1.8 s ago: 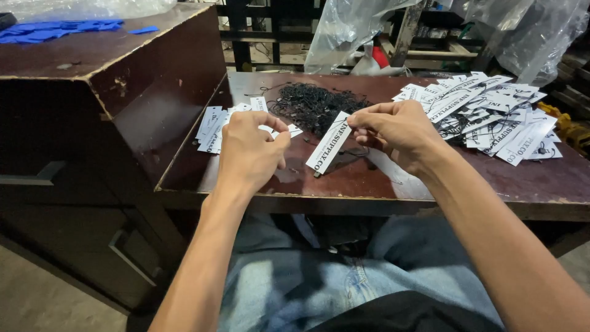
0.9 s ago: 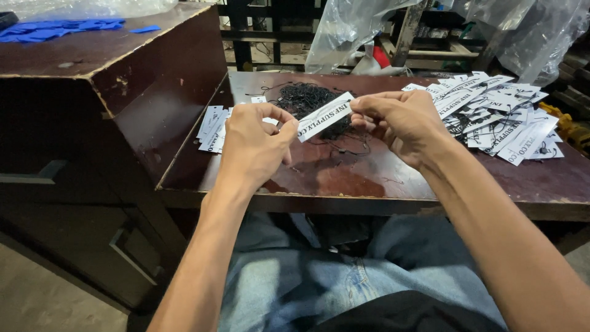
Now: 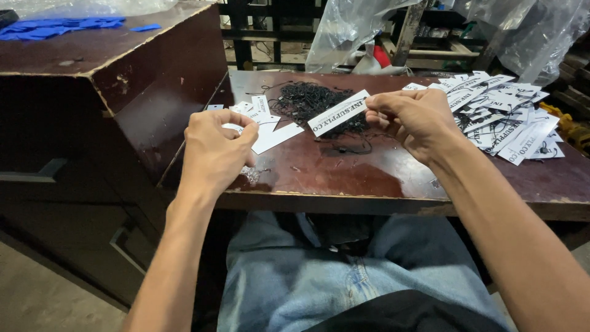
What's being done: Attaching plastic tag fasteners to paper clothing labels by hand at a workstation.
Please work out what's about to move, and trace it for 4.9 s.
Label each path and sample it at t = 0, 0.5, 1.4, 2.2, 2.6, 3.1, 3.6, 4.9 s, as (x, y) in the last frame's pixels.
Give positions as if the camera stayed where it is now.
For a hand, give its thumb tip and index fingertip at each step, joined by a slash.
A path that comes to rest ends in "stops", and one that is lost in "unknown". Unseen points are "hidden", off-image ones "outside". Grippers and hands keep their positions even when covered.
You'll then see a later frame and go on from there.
white printed paper label: (338, 113) (353, 105) (443, 105) stops
left hand: (255, 133)/(258, 135) (259, 142)/(255, 141) (261, 147)/(262, 146) (311, 128)/(317, 128) (316, 130)/(321, 124) (328, 101)/(332, 106) (330, 118)/(325, 112) (274, 108)/(276, 111)
right hand: (371, 102)/(371, 102) (384, 100)/(385, 104) (476, 84)/(486, 89) (368, 103)/(371, 101) (335, 130)/(332, 122) (326, 113)/(326, 106) (325, 118)/(325, 116) (335, 125)/(339, 110)

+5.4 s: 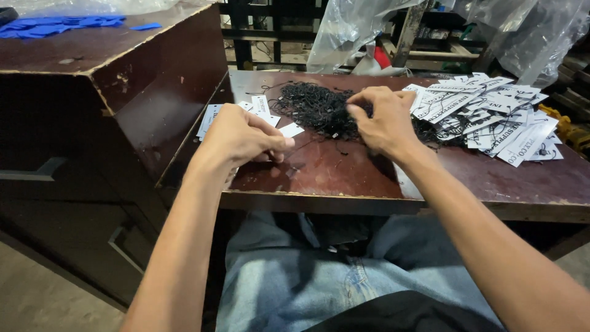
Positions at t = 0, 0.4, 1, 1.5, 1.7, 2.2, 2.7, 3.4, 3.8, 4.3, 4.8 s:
left hand: (287, 147)/(286, 142) (265, 141)/(273, 143) (255, 118)/(259, 126) (245, 110)/(253, 120) (244, 107)/(251, 118) (244, 118)/(233, 110) (230, 135)/(234, 124) (317, 145)/(314, 144) (310, 142)/(308, 149) (316, 140)/(314, 144) (295, 124)/(302, 128)
right hand: (352, 109)/(349, 105) (337, 124)/(333, 112) (357, 117)/(345, 108) (362, 116)/(358, 108) (360, 113)/(355, 106) (341, 132)/(335, 125) (353, 127)/(342, 117) (352, 125)/(347, 124) (360, 114)/(356, 111) (370, 110)/(366, 111) (369, 113)/(366, 113)

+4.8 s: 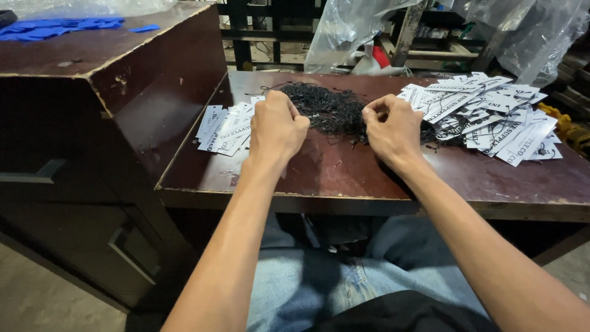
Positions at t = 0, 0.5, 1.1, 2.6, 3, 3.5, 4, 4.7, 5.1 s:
left hand: (294, 124)/(301, 128) (283, 112)/(290, 113) (285, 135)/(289, 123) (313, 132)/(313, 133) (323, 134)/(316, 135) (309, 94)/(317, 116) (295, 83)/(305, 92) (323, 137)/(321, 128) (327, 123)/(329, 120)
right hand: (368, 113)/(365, 113) (344, 118)/(340, 113) (322, 134)/(320, 130) (331, 144)/(335, 143) (339, 138)/(337, 132) (370, 106)/(368, 108) (328, 124)/(326, 118) (341, 115)/(339, 108) (331, 114)/(333, 113)

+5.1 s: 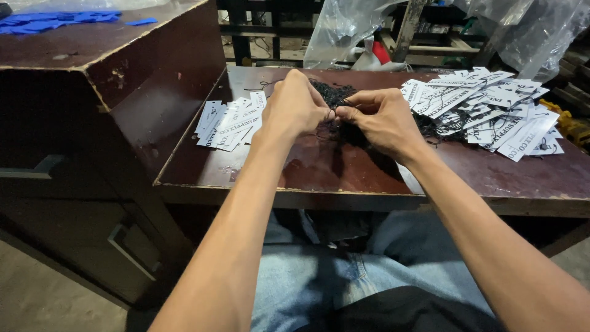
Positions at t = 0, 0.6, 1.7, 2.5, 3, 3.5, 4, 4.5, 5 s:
white printed paper label: hidden hidden hidden hidden hidden hidden hidden (257, 126) (256, 112)
black string fastener: hidden hidden (312, 102) (283, 109) (297, 125) (295, 119) (323, 113) (329, 123) (327, 115)
left hand: (327, 118)/(329, 115) (325, 97)/(324, 104) (305, 94)/(307, 98) (279, 78)/(284, 96) (283, 67)/(272, 86) (284, 64)/(288, 83) (258, 105)/(256, 94) (255, 123)/(250, 112) (249, 128)/(244, 102)
right hand: (330, 109)/(332, 108) (337, 114)/(340, 104) (337, 111)/(335, 104) (344, 106)/(342, 97) (295, 129)/(298, 124) (291, 121)/(302, 117) (324, 107)/(324, 98) (329, 121)/(327, 104) (329, 114)/(331, 105)

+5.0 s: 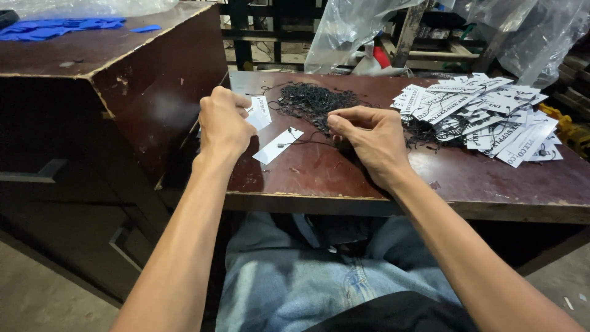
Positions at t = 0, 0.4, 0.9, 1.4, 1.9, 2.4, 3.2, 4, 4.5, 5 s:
white printed paper label: (257, 116) (263, 115) (311, 120) (314, 126) (314, 126) (311, 128) (304, 148) (293, 156) (299, 144) (306, 125)
black string fastener: (327, 120) (324, 121) (319, 127) (324, 127) (326, 129) (324, 127) (324, 125) (314, 128) (312, 127) (307, 117)
left hand: (250, 132)/(245, 106) (257, 120)/(259, 106) (311, 131)/(313, 124) (316, 139)/(320, 125) (320, 142)/(320, 127) (319, 147)/(319, 129) (318, 124)/(326, 119) (308, 120)/(317, 123) (299, 127)/(305, 124) (264, 120)/(273, 115)
right hand: (329, 119)/(331, 110) (325, 116)/(317, 107) (313, 125)/(315, 120) (314, 124)/(318, 117) (320, 127)/(324, 115) (322, 124)/(326, 107) (322, 126)/(326, 113) (312, 138)/(311, 131) (324, 134)/(320, 128) (337, 121)/(337, 114)

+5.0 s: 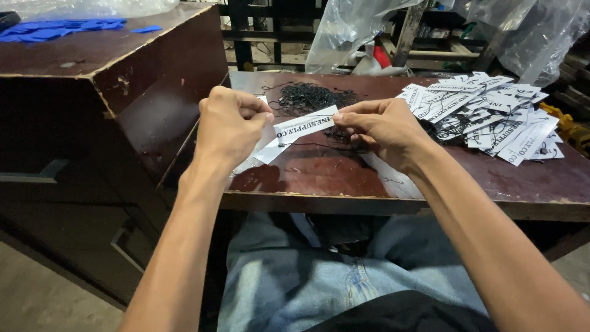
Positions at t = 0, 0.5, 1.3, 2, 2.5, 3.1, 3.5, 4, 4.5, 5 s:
white printed paper label: (306, 124) (318, 108) (360, 89) (437, 104) hidden hidden hidden hidden hidden hidden
tangled bunch of black string fasteners: (323, 104) (323, 104) (323, 104) (323, 104) (332, 115) (316, 116) (310, 114) stops
black string fastener: (307, 117) (309, 112) (388, 99) hidden hidden hidden hidden hidden hidden hidden
black string fastener: hidden hidden hidden hidden hidden hidden hidden (312, 106) (301, 111) (295, 138)
left hand: (264, 120)/(273, 115) (246, 126)/(256, 119) (254, 134)/(256, 122) (259, 133)/(258, 131) (246, 130)/(252, 125) (246, 129)/(252, 124) (248, 132)/(251, 120) (255, 124)/(254, 104) (291, 87)/(320, 107) (303, 99)/(300, 98)
right hand: (337, 120)/(336, 113) (350, 107)/(349, 103) (389, 92)/(392, 89) (470, 105)/(473, 100) (361, 127)/(368, 113) (330, 116)/(326, 107) (308, 125)/(305, 121) (312, 98)/(310, 103) (305, 105)/(306, 97) (300, 145)/(297, 133)

